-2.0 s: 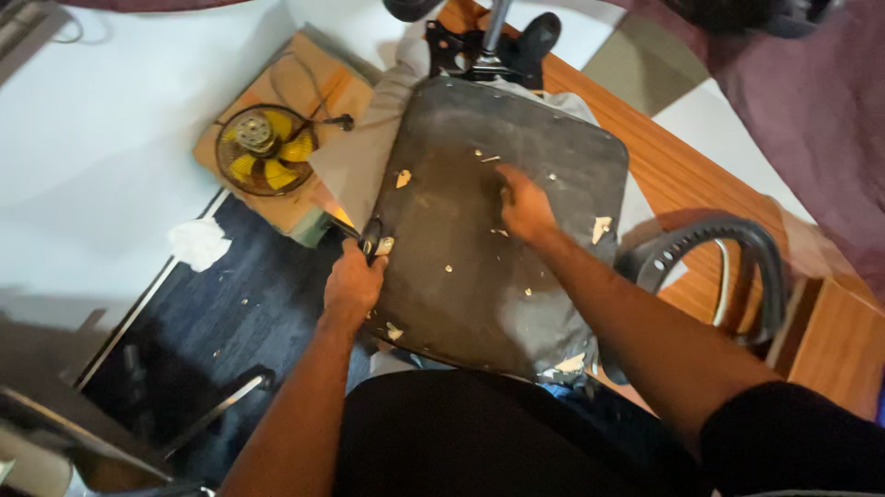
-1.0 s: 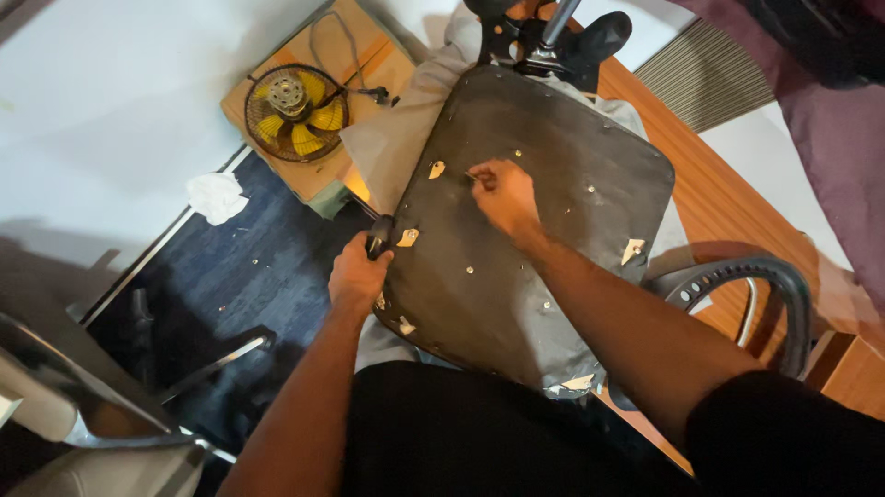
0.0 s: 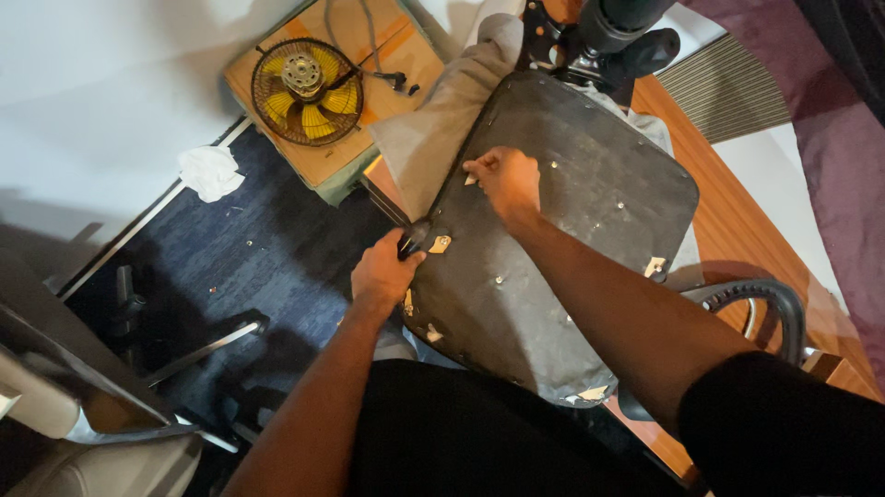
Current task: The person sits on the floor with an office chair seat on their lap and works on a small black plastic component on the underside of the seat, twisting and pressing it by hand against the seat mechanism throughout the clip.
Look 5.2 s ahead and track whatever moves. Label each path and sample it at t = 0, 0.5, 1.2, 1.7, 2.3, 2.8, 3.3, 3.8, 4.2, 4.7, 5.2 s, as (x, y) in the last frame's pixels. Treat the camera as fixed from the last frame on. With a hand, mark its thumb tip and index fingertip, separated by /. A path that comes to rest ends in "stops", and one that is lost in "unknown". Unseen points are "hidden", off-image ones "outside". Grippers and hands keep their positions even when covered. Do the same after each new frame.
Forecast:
black-handled screwdriver: (412, 240) (452, 181) (532, 124) (519, 127) (520, 124) (515, 120) (518, 124) stops
left hand: (424, 254)/(405, 237) (456, 202)/(437, 171) (466, 181)/(466, 156) (472, 171)/(476, 160) (480, 163)/(487, 162) (477, 162)/(485, 161) (478, 163)/(485, 161) (480, 166)/(486, 160) (476, 162)/(486, 161) (478, 156)/(485, 153) (480, 156)/(485, 149)
right hand: (468, 167)/(478, 170) (485, 175)/(492, 134) (536, 135)/(576, 91) (522, 138)/(555, 96) (521, 137)/(553, 93) (517, 133)/(550, 90) (520, 129)/(549, 96) (521, 131)/(551, 104) (522, 131)/(553, 103) (509, 138)/(543, 104) (517, 133)/(549, 101)

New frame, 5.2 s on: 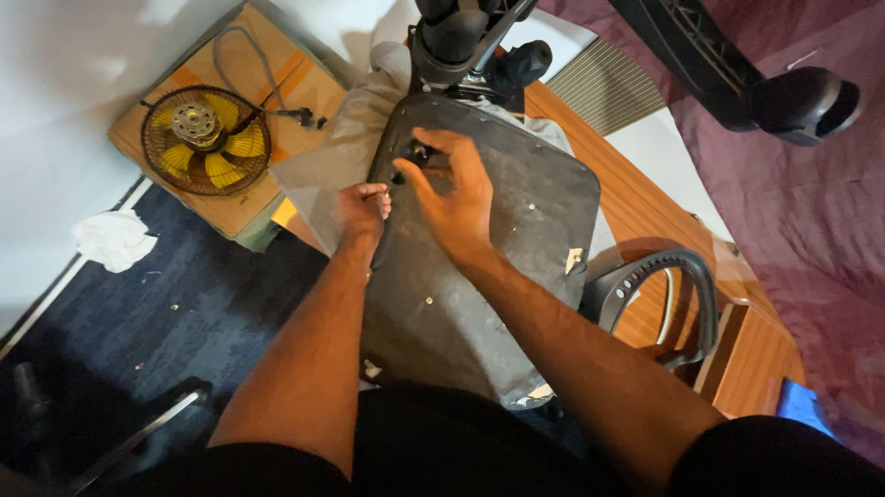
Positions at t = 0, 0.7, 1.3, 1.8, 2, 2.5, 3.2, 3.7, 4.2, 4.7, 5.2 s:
left hand: (387, 184)/(390, 177) (409, 179)/(400, 159) (397, 175)/(388, 147) (402, 176)/(392, 138) (398, 178)/(391, 139) (405, 180)/(394, 144) (402, 180)/(392, 148) (402, 170)/(397, 139) (406, 170)/(400, 131) (401, 170)/(398, 133) (402, 168)/(406, 119)
right hand: (401, 166)/(423, 133) (394, 172)/(423, 144) (399, 177)/(408, 136) (400, 178)/(402, 139) (394, 177)/(403, 144) (397, 170)/(411, 139) (403, 175)/(415, 140) stops

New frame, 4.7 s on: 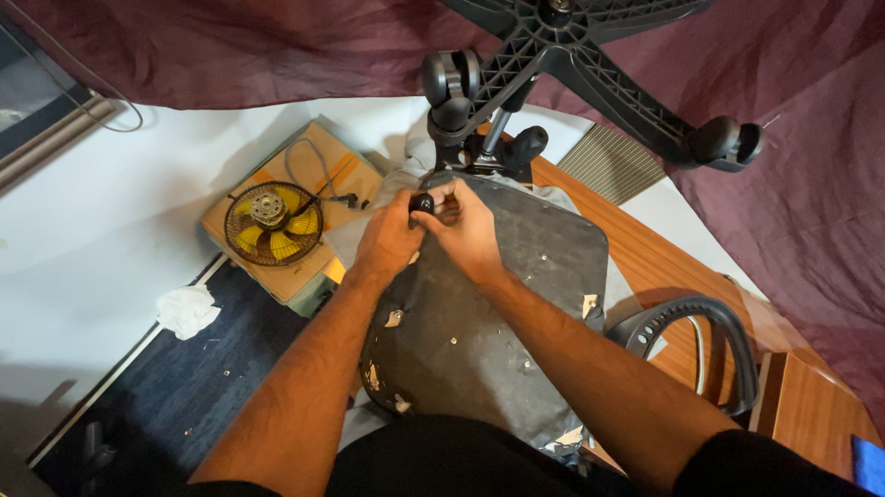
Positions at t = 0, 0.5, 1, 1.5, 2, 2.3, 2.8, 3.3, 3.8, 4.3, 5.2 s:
left hand: (422, 218)/(420, 191) (423, 218)/(425, 180) (428, 222)/(419, 172) (430, 221)/(417, 179) (434, 221)/(424, 189) (435, 222)/(428, 195) (434, 219)/(431, 196) (426, 221)/(421, 188) (425, 222)/(418, 184) (423, 219)/(416, 181) (424, 219)/(410, 170)

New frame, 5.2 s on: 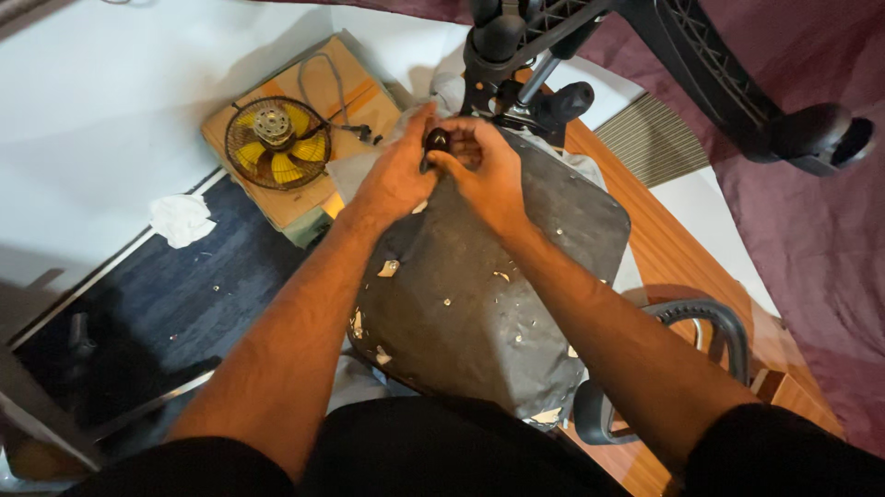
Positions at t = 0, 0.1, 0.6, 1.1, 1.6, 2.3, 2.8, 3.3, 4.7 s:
black-handled screwdriver: (436, 142) (436, 142) (450, 149) (445, 144) (449, 148) stops
left hand: (439, 165)/(432, 104) (441, 161)/(438, 106) (446, 167)/(446, 116) (443, 168)/(440, 133) (447, 167)/(441, 130) (445, 169)/(439, 140) (449, 172)/(440, 136) (447, 170)/(438, 143) (449, 167)/(444, 135)

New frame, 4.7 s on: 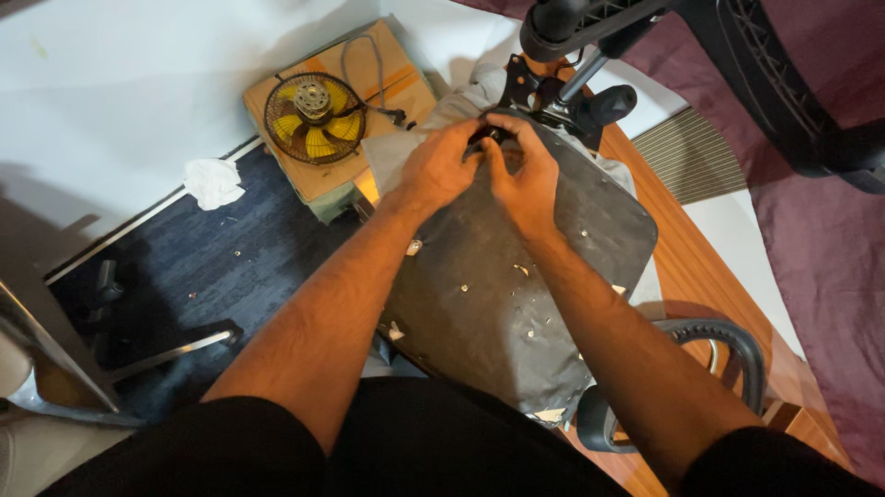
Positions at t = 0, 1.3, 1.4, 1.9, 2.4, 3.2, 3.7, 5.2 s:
left hand: (483, 153)/(483, 121) (477, 160)/(471, 131) (478, 158)/(475, 129) (479, 155)/(481, 130) (471, 161)/(475, 137) (477, 162)/(474, 140) (475, 158)/(471, 140) (478, 163)/(481, 141)

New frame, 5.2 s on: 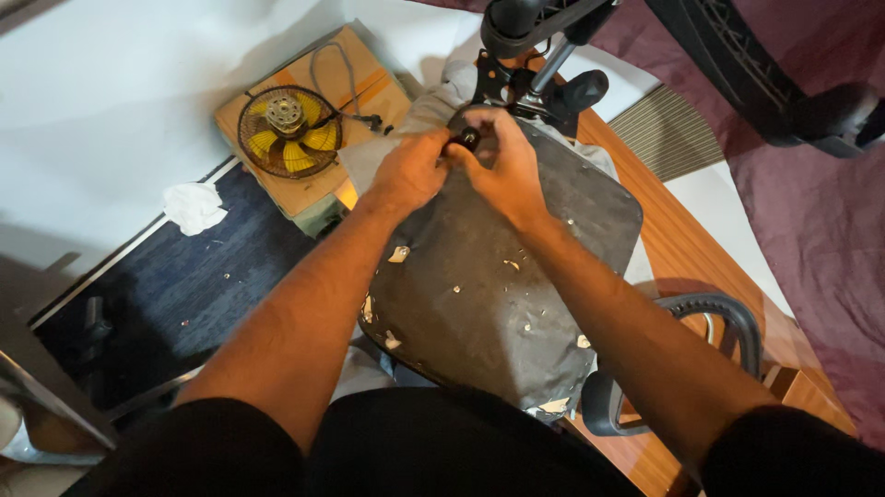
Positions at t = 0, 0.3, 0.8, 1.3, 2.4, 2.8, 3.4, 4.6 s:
left hand: (453, 162)/(454, 140) (451, 160)/(452, 137) (449, 160)/(446, 138) (448, 166)/(444, 139) (453, 165)/(450, 139) (451, 162)/(447, 136) (459, 161)/(456, 131) (464, 159)/(459, 110)
right hand: (454, 152)/(468, 123) (452, 147)/(468, 120) (446, 157)/(449, 119) (452, 158)/(460, 124) (454, 153)/(463, 122) (456, 153)/(461, 121) (457, 146)/(475, 129) (464, 149)/(470, 121)

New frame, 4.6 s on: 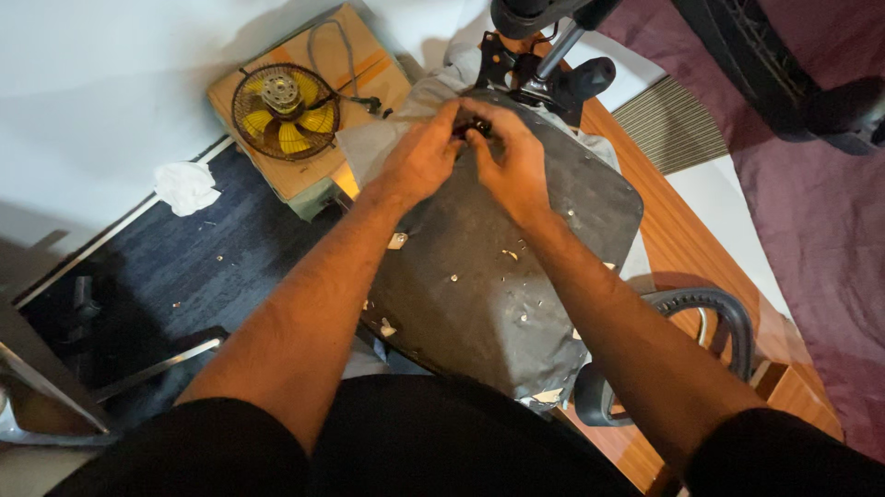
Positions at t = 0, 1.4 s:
left hand: (466, 144)/(462, 92) (460, 152)/(457, 124)

